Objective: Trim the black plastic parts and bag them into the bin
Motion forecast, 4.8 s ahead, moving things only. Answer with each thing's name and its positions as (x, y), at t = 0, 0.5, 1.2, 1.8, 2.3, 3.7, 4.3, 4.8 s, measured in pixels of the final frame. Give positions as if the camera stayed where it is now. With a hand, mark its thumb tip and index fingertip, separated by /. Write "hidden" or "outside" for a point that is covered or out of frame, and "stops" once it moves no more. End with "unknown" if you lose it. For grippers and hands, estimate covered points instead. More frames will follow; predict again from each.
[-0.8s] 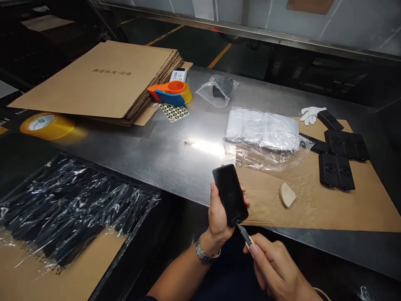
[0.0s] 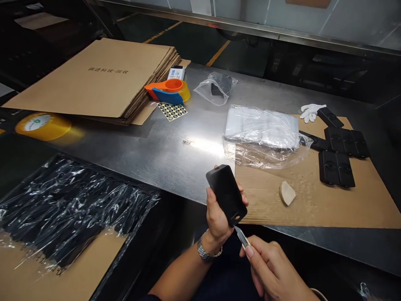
black plastic shell: (227, 195) (211, 197) (208, 202) (219, 195) (223, 198) (231, 201) (252, 213) (256, 235)
utility knife: (249, 249) (247, 247) (244, 248) (265, 229) (261, 239) (262, 241) (265, 234) (290, 217)
left hand: (209, 186)/(237, 187) (190, 196)/(201, 172) (186, 206)/(188, 177) (201, 184)/(227, 184) (205, 185)/(236, 191) (216, 190)/(240, 189) (248, 196)/(257, 211) (256, 207)/(270, 224)
right hand: (244, 247)/(242, 266) (253, 252)/(244, 226) (257, 253)/(242, 228) (273, 234)/(259, 212) (264, 244)/(257, 220) (256, 238)/(254, 257) (247, 235)/(258, 238) (263, 216)/(264, 203)

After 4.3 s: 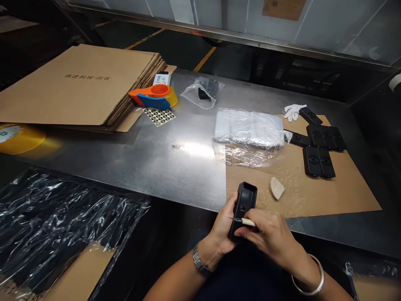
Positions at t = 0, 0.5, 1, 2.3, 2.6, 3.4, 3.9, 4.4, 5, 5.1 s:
black plastic shell: (243, 209) (254, 232) (256, 230) (258, 194) (256, 198) (240, 201) (243, 201) (245, 204) (247, 206) (247, 207)
utility knife: (252, 223) (272, 205) (288, 193) (292, 199) (282, 201) (259, 209) (258, 209) (260, 209) (258, 208) (257, 204)
left hand: (238, 193)/(247, 206) (246, 202)/(260, 217) (244, 203)/(258, 222) (255, 204)/(261, 194) (247, 216)/(252, 186) (243, 204)/(238, 195) (246, 207)/(240, 198) (246, 209)/(242, 199) (248, 214)/(245, 200) (248, 215)/(245, 199)
right hand: (238, 229)/(249, 232) (252, 210)/(253, 197) (267, 193)/(262, 194) (278, 199)/(275, 181) (269, 206)/(261, 200) (260, 214)/(252, 203) (259, 215)/(251, 205) (261, 212)/(252, 202) (258, 211)/(251, 201) (258, 207)/(251, 201)

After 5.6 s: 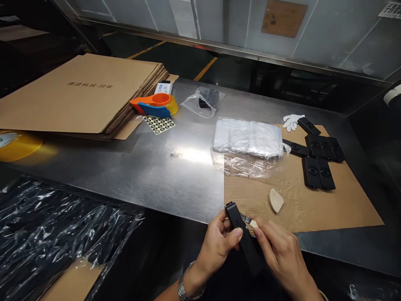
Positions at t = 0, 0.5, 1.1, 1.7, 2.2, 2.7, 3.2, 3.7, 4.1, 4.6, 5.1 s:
black plastic shell: (244, 238) (241, 220) (251, 204) (249, 213) (249, 213) (249, 213) (249, 213) (249, 213) (249, 213) (255, 211) (251, 221)
utility knife: (257, 227) (291, 203) (306, 198) stops
small clear plastic bag: hidden hidden hidden (247, 163) (249, 172) (242, 180) (236, 194) (237, 192) (236, 189) (237, 190) (240, 194)
left hand: (244, 230)/(243, 215) (235, 209)/(229, 198) (238, 212)/(252, 216) (244, 207)/(246, 201) (251, 174)/(252, 175) (237, 178)/(237, 182) (224, 185)/(223, 189) (241, 200)/(238, 203) (231, 194)/(235, 187) (229, 189)/(234, 188) (235, 199)/(242, 194)
right hand: (257, 229)/(250, 221) (288, 204)/(285, 199) (254, 168)/(256, 164) (252, 162)/(252, 164) (250, 172)/(253, 176) (246, 189)/(242, 184) (248, 191)/(249, 193) (235, 200)/(246, 205) (239, 194)/(244, 200) (263, 217)/(261, 223) (259, 221)/(259, 231)

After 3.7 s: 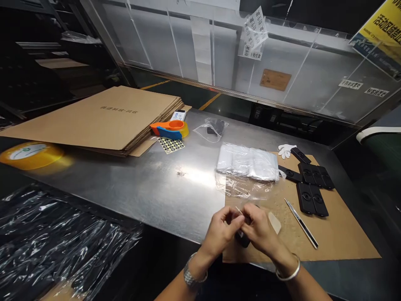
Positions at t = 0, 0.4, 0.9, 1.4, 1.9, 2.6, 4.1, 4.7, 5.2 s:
black plastic shell: (243, 234) (243, 234) (254, 231) (250, 240) (240, 225) (126, 294) outside hidden hidden
small clear plastic bag: (238, 211) (238, 208) (236, 211) (240, 215) (239, 222) (129, 292) outside hidden hidden
left hand: (242, 218)/(239, 221) (232, 213)/(236, 206) (229, 210)/(234, 209) (235, 220)/(241, 216) (237, 233)/(243, 228) (126, 261)/(160, 252) outside unknown
right hand: (236, 218)/(246, 223) (240, 212)/(244, 219) (261, 240)/(259, 249) (258, 244)/(257, 257) (253, 221)/(254, 230) (128, 282)/(128, 289) unknown

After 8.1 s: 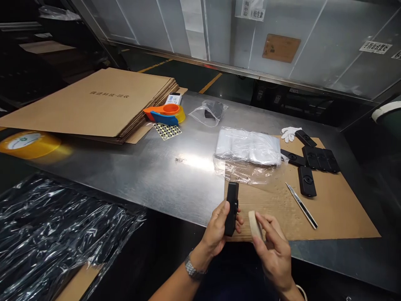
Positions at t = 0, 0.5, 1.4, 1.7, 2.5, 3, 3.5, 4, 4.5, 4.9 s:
utility knife: (302, 205) (302, 205) (302, 205) (299, 201) (243, 257) (239, 260) (239, 260) (241, 258) (233, 262) (232, 262)
beige wedge-shaped block: (255, 226) (234, 242) (266, 207) stops
black plastic shell: (232, 208) (230, 213) (231, 213) (233, 215) (221, 206) (217, 205) (215, 205) (207, 206) (198, 211) (197, 213)
left hand: (229, 200)/(240, 207) (229, 205)/(234, 201) (221, 199)/(239, 205) (223, 201)/(242, 210) (209, 194)/(233, 202) (204, 196)/(230, 203) (202, 200)/(227, 204) (191, 205)/(219, 201) (179, 222)/(214, 206) (177, 227)/(212, 209)
right hand: (256, 235)/(256, 214) (236, 250)/(231, 228) (262, 211)/(264, 198) (290, 201)/(293, 194) (241, 258)/(244, 278) (236, 258)/(237, 278) (235, 258)/(236, 279) (240, 263)/(232, 255) (237, 263)/(232, 243) (243, 263)/(233, 246)

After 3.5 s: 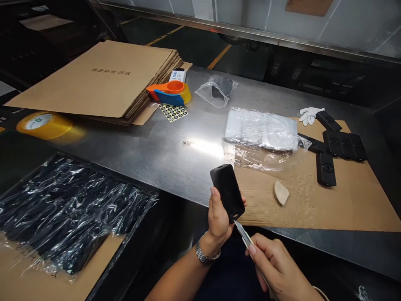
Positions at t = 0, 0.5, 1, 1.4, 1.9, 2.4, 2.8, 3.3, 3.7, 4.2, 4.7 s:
utility knife: (251, 246) (253, 244) (245, 248) (245, 247) (267, 222) (260, 233) (260, 234) (266, 235) (264, 232) (261, 232) (270, 237)
black plastic shell: (227, 192) (219, 193) (210, 198) (209, 201) (214, 194) (221, 195) (221, 196) (224, 196) (228, 197) (230, 199) (229, 193)
left hand: (214, 186)/(240, 190) (202, 190)/(231, 187) (189, 208)/(226, 193) (188, 213)/(224, 195) (195, 189)/(224, 187) (205, 186)/(232, 190) (205, 188)/(234, 192) (209, 184)/(235, 190) (214, 183)/(240, 191) (217, 191)/(241, 195) (214, 182)/(239, 186)
right hand: (247, 244)/(248, 263) (252, 250)/(244, 241) (250, 250)/(245, 231) (256, 251)/(246, 233) (275, 231)/(263, 209) (262, 242)/(255, 219) (263, 242)/(255, 219) (267, 239)/(257, 220) (268, 237)/(259, 225) (263, 235)/(261, 245) (252, 239)/(252, 243)

